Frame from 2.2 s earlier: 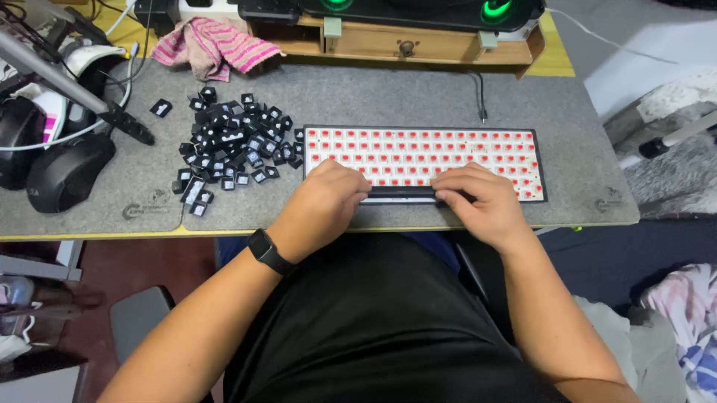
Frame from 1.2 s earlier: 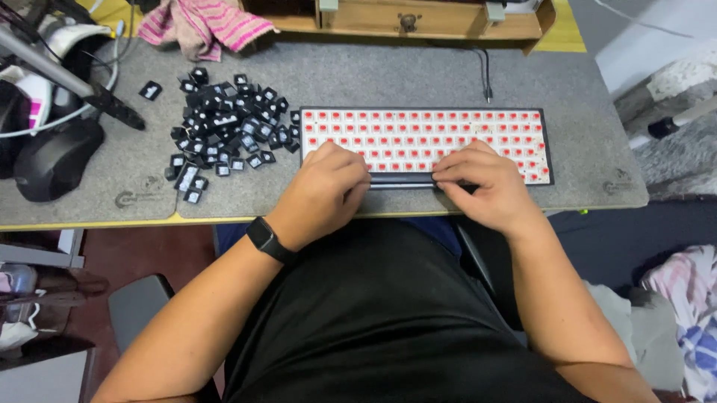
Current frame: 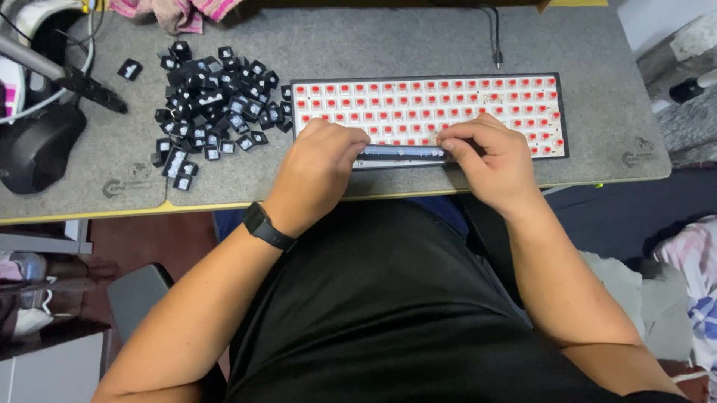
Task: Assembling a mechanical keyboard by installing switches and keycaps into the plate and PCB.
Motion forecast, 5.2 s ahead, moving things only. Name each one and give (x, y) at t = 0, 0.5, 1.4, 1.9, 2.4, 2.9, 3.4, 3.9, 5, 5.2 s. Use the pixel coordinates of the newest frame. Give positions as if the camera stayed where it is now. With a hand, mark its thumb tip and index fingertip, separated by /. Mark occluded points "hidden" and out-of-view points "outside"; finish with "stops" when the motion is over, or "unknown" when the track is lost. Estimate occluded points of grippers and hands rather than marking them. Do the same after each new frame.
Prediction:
black spacebar keycap: (403, 152) (400, 151) (403, 149) (402, 151) (400, 148) (402, 148) (405, 152) (376, 162) (402, 150) (404, 148)
left hand: (363, 144)/(371, 142) (353, 138)/(363, 138) (355, 141)/(366, 139) (355, 145)/(368, 143) (351, 140)/(365, 139) (352, 152)/(366, 138) (372, 167)/(386, 145) (400, 181)/(395, 149) (357, 151)/(365, 147) (357, 144)/(364, 151)
right hand: (444, 138)/(441, 135) (450, 140)/(437, 139) (448, 134)/(440, 136) (447, 136)/(439, 136) (445, 134)/(438, 134) (439, 152)/(444, 132) (445, 148)/(455, 123) (398, 177)/(397, 149) (443, 138)/(436, 135) (447, 127)/(436, 126)

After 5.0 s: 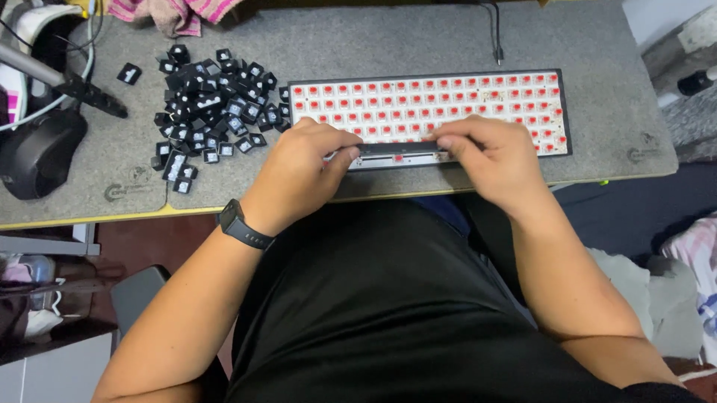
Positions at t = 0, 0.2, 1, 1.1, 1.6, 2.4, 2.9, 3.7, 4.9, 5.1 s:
left hand: (353, 151)/(362, 146) (353, 144)/(360, 150) (349, 149)/(360, 142) (348, 149)/(361, 144) (352, 156)/(360, 155) (349, 149)/(355, 148) (352, 154)/(359, 149) (350, 163)/(357, 163) (350, 167)/(354, 170) (350, 168)/(354, 172)
right hand: (440, 136)/(433, 134) (444, 125)/(433, 124) (436, 132)/(430, 133) (435, 132)/(430, 132) (431, 136)/(428, 133) (433, 129)/(429, 124) (432, 141)/(432, 132) (430, 155)/(425, 157) (440, 159)/(431, 161) (442, 161)/(429, 163)

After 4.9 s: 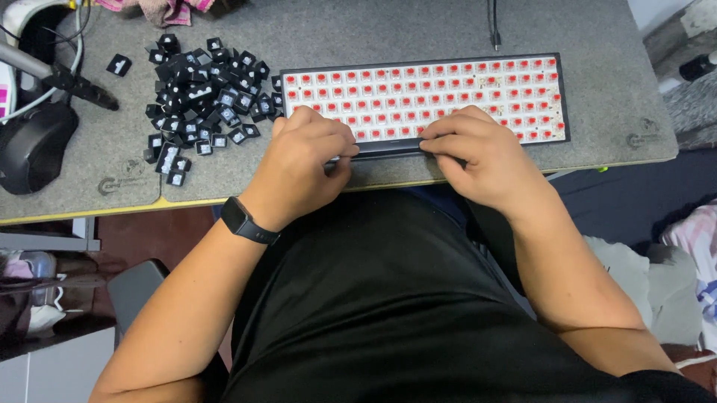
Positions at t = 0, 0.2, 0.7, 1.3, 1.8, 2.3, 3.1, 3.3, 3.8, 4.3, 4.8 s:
black two-unit keycap: hidden hidden hidden hidden hidden hidden hidden hidden hidden (331, 119) (362, 173)
left hand: (344, 158)/(348, 162) (344, 159)/(347, 163) (354, 161)/(354, 164) (393, 183)/(382, 177) (377, 183)/(370, 171) (366, 182)/(364, 176) (271, 146)/(281, 156) (249, 123)/(244, 84) (218, 90)/(213, 61) (326, 137)/(324, 96) (354, 173)/(352, 154)
right hand: (435, 149)/(425, 151) (437, 151)/(423, 153) (437, 158)/(420, 144) (414, 161)/(407, 149) (410, 164)/(407, 149) (398, 174)/(397, 154) (418, 167)/(412, 159) (402, 164)/(395, 154) (407, 162)/(399, 156) (368, 152)/(368, 109) (356, 190)/(356, 153)

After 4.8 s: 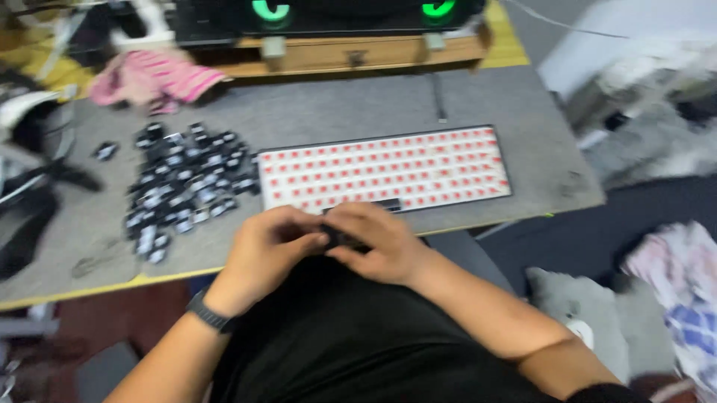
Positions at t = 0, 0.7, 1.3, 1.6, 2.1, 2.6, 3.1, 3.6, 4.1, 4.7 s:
black two-unit keycap: (334, 236) (502, 182) stops
left hand: (326, 236)/(324, 219) (276, 204)/(278, 203) (236, 200)/(237, 194) (246, 200)/(248, 193) (252, 198)/(250, 187) (256, 199)/(255, 190) (260, 200)/(261, 193) (267, 201)/(267, 196) (268, 202)/(269, 197) (241, 186)/(244, 183)
right hand: (328, 252)/(326, 219) (505, 194)/(503, 181) (514, 191)/(503, 180) (513, 196)/(502, 182) (510, 192)/(506, 165) (525, 195)/(504, 186) (531, 208)/(502, 185) (541, 207)/(506, 188) (535, 199)/(506, 187) (511, 203)/(502, 185)

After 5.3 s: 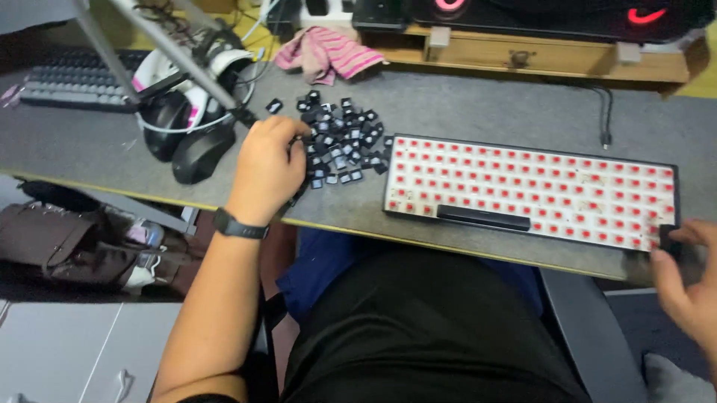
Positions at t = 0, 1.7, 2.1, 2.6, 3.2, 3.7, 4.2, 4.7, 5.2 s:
wide black shift keycap: hidden (288, 185) (290, 182) (292, 170) (426, 235) (449, 264) (449, 263) (461, 255) (469, 226)
left hand: (291, 150)/(308, 137) (256, 156)/(278, 154) (301, 197)/(299, 176) (291, 173)/(291, 174) (417, 235)/(414, 215) (444, 274)/(444, 246) (436, 263)/(437, 248) (444, 264)/(447, 246) (376, 188)/(388, 185)

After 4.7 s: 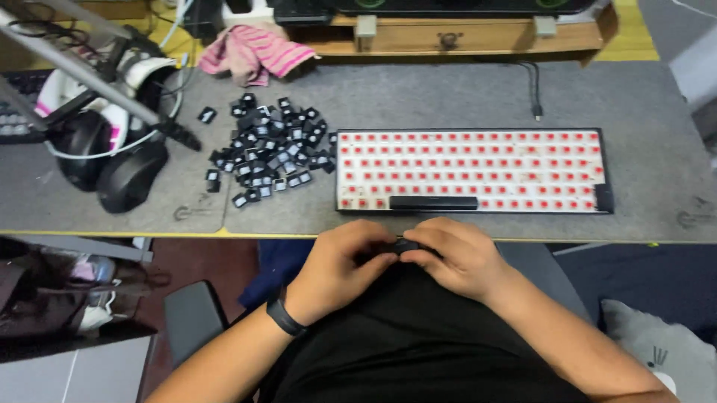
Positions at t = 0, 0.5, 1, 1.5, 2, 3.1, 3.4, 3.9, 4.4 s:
wide black shift keycap: (406, 245) (410, 215) (409, 220) (412, 225) (412, 222) (406, 226) (408, 227) (404, 217) (289, 202)
left hand: (392, 255)/(392, 238) (317, 190)/(328, 186) (328, 176)/(335, 184) (343, 188)/(341, 189) (316, 188)/(325, 193) (341, 178)/(339, 159) (339, 178)/(342, 171) (322, 178)/(326, 184) (290, 215)/(284, 210)
right hand: (404, 252)/(403, 232) (415, 223)/(417, 207) (419, 228)/(419, 213) (421, 230)/(422, 216) (420, 226)/(422, 213) (416, 234)/(417, 219) (417, 231)/(420, 218) (415, 225)/(414, 210) (449, 105)/(453, 100)

